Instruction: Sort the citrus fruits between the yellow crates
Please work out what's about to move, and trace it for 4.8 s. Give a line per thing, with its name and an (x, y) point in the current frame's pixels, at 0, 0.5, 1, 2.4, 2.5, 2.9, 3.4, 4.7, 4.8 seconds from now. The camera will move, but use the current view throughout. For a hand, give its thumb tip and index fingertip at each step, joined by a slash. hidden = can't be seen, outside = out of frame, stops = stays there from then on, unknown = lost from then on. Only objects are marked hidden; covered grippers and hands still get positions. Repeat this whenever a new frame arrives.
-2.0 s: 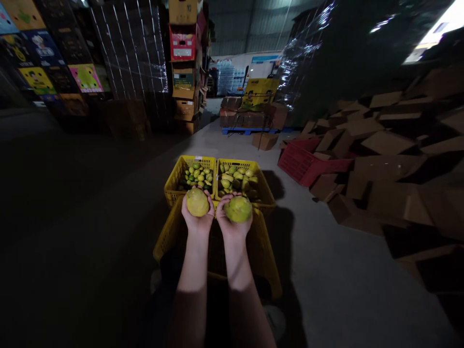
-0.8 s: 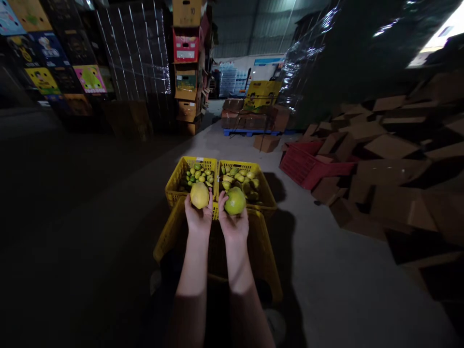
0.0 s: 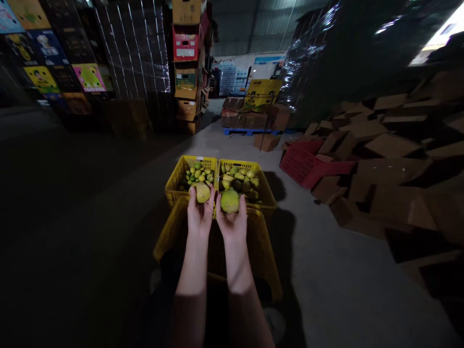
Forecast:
yellow lemon: (201, 192) (199, 195) (199, 194) (205, 197) (206, 196) (209, 196) (212, 194) (208, 188) (211, 192)
large green citrus fruit: (230, 201) (229, 201) (230, 199) hidden hidden (237, 206) (237, 200) (240, 194) (239, 196)
left hand: (193, 187)/(198, 182) (189, 188)/(197, 183) (186, 187)/(202, 182) (194, 192)/(207, 187) (194, 191)/(208, 189) (196, 189)/(207, 187) (211, 190)/(214, 188) (214, 189)/(203, 184) (206, 187)/(210, 185)

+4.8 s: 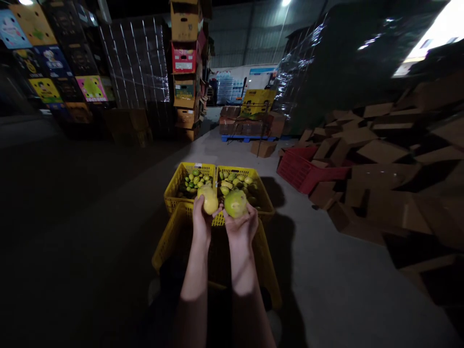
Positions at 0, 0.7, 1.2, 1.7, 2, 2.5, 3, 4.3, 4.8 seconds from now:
yellow lemon: (208, 199) (203, 200) (193, 196) (200, 198) (202, 204) (203, 214) (204, 214) hidden hidden
large green citrus fruit: (236, 203) (232, 205) (242, 209) (237, 209) (233, 210) (238, 220) (240, 224) (247, 246) hidden
left hand: (203, 194)/(208, 192) (194, 191)/(209, 196) (207, 202)/(189, 188) (211, 204)/(196, 187) (193, 192)/(202, 192) (196, 198)/(211, 194) (195, 199)/(209, 197) (205, 227)/(204, 229) (194, 266)/(191, 256)
right hand: (245, 201)/(237, 197) (242, 197)/(232, 198) (226, 211)/(252, 203) (222, 210)/(248, 203) (239, 200)/(236, 201) (248, 205)/(237, 201) (256, 206)/(242, 206) (250, 233)/(247, 235) unknown

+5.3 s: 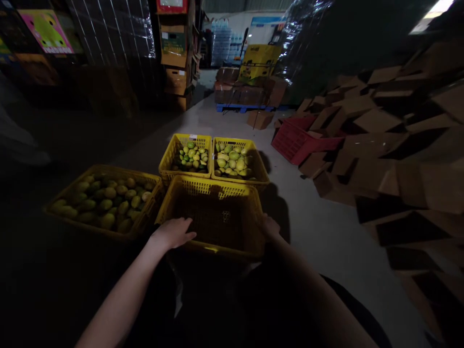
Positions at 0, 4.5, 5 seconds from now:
empty yellow crate: (210, 217) hidden (439, 318)
left hand: (195, 232)/(192, 223) (151, 209)/(154, 205) (180, 218)/(182, 221)

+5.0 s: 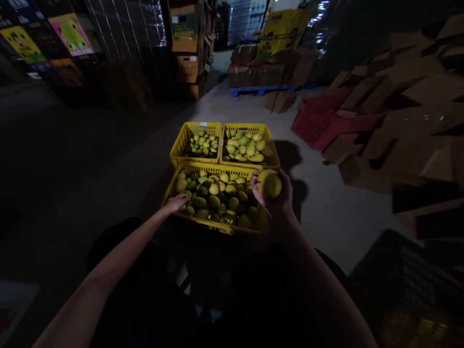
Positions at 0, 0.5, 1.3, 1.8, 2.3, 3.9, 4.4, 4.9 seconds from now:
smooth yellow lemon: (270, 185) (258, 189) (241, 198) (237, 182) (231, 174) (228, 183) (218, 176) (208, 170)
large bumpy yellow-green lemon: hidden hidden (192, 161) (209, 179) (205, 174) (203, 179) (202, 178) (204, 187)
left hand: (189, 199)/(190, 201) (194, 199)/(190, 193) (183, 156)/(196, 153) (205, 165)/(209, 167) (196, 166)/(205, 165) (200, 165)/(205, 167) (198, 168)/(205, 163) (203, 167)/(209, 170)
right hand: (274, 170)/(263, 171) (260, 174)/(255, 176) (245, 184)/(238, 188) (244, 165)/(234, 172) (240, 165)/(226, 171) (235, 168)/(226, 175) unknown

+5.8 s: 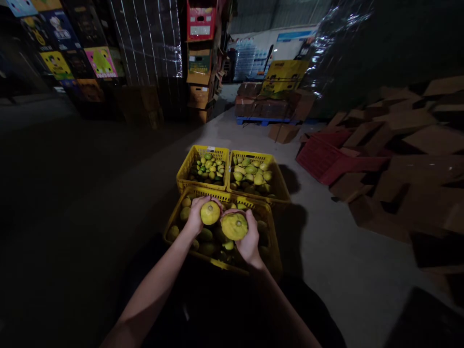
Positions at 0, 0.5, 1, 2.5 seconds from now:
smooth yellow lemon: (210, 213) (211, 213) (209, 205) (217, 197)
large bumpy yellow-green lemon: (234, 226) (235, 225) (232, 215) (242, 204)
left hand: (211, 196)/(218, 205) (212, 196)/(219, 206) (206, 193)/(213, 198) (223, 207)/(213, 187)
right hand: (249, 208)/(232, 215) (249, 208)/(234, 214) (239, 206)/(230, 205) (233, 209)/(248, 201)

